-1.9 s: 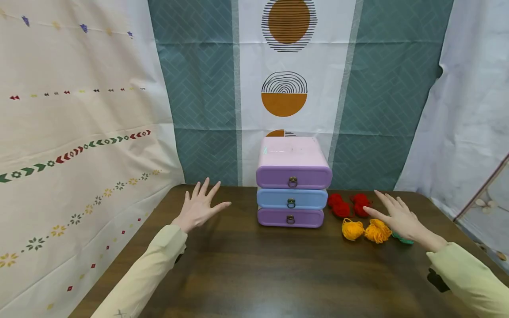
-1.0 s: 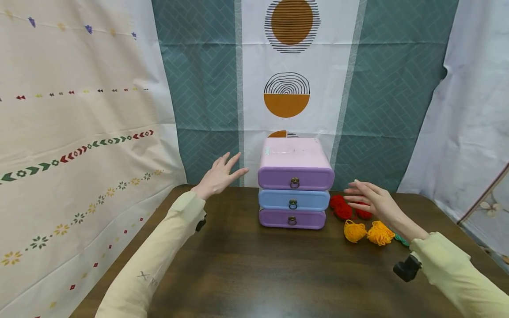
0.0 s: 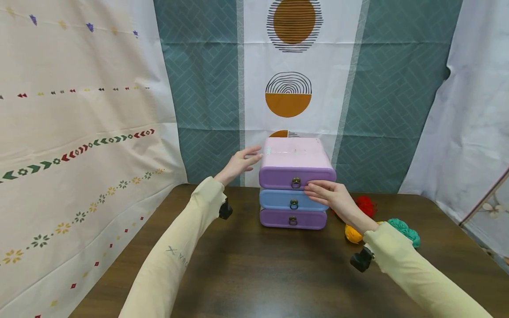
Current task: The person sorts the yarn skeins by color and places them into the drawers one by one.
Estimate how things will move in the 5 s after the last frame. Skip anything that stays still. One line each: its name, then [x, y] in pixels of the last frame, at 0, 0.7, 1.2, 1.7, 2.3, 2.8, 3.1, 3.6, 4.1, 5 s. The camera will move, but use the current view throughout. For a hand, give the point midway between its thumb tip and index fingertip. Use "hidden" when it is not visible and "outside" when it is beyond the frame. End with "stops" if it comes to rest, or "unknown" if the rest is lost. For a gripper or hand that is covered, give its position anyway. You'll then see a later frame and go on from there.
purple drawer with ring pull: [297, 178] [297, 178] [298, 179] [298, 180] [298, 182] [298, 186] [300, 188] stops
right hand: [308, 185] [297, 186] [295, 185] [296, 186] [297, 192] [297, 197] [298, 200] [300, 202] [300, 202] [301, 207]

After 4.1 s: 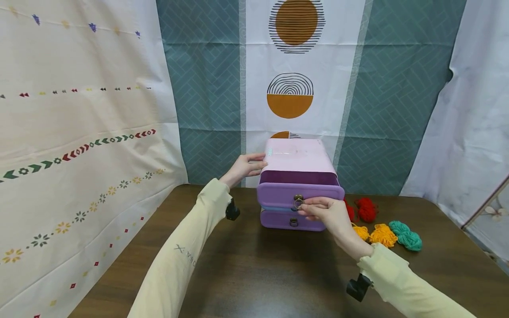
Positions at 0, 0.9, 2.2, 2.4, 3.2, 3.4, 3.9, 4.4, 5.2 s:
right hand: [301, 203] [302, 208] [325, 223] [333, 226] [358, 212] [359, 207] [358, 201] [351, 200] [342, 208]

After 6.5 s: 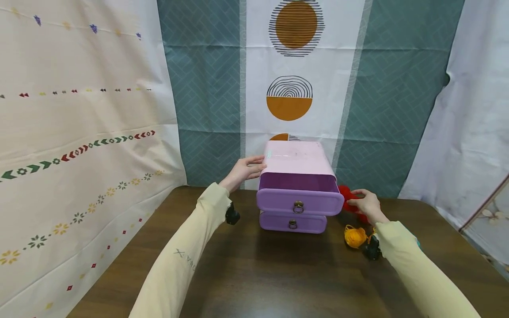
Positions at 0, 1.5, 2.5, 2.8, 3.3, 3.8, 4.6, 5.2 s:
red yarn skein: [350, 200] [349, 164] [293, 167] [286, 171] [282, 174] [287, 187] stops
right hand: [349, 198] [353, 162] [295, 165] [286, 168] [281, 172] [284, 174] [312, 160] [349, 162]

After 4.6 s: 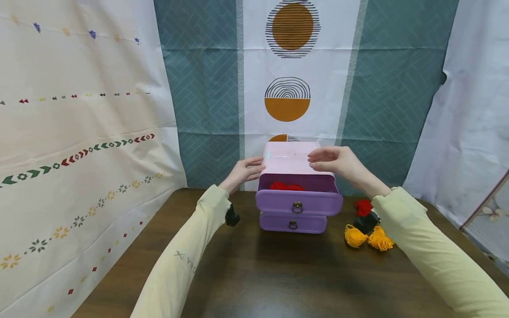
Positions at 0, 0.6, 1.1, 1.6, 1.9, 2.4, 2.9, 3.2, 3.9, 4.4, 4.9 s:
right hand: [309, 160] [347, 162] [359, 179] [364, 195] [367, 203] [366, 207] [364, 209] [364, 211] [366, 209] [367, 205] [364, 202]

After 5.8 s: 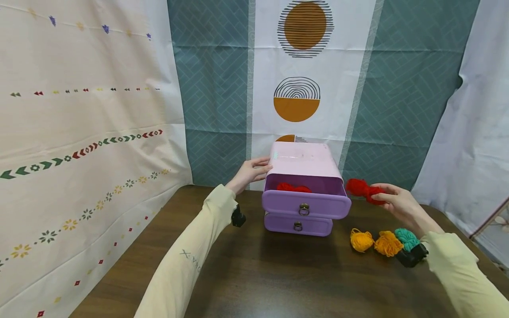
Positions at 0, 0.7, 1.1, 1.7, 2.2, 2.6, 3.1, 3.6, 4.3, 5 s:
red yarn skein: [366, 191] [367, 175] [360, 168] [343, 173] [333, 178] [327, 180] [321, 185] [320, 190] stops
right hand: [369, 191] [373, 176] [368, 168] [351, 174] [340, 177] [334, 179] [328, 180] [326, 184] [327, 179] [324, 184]

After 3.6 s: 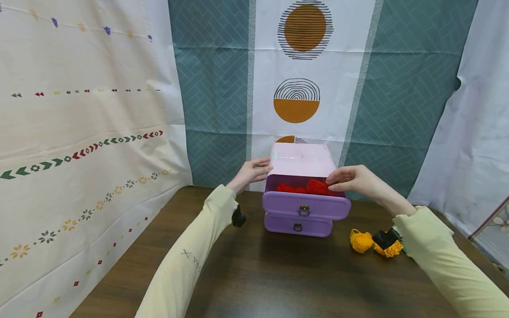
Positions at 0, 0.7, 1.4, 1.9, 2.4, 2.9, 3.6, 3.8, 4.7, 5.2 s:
right hand: [327, 184] [328, 180] [324, 185] [317, 199] [313, 212] [308, 218] [307, 215] [307, 213] [305, 203] [305, 198]

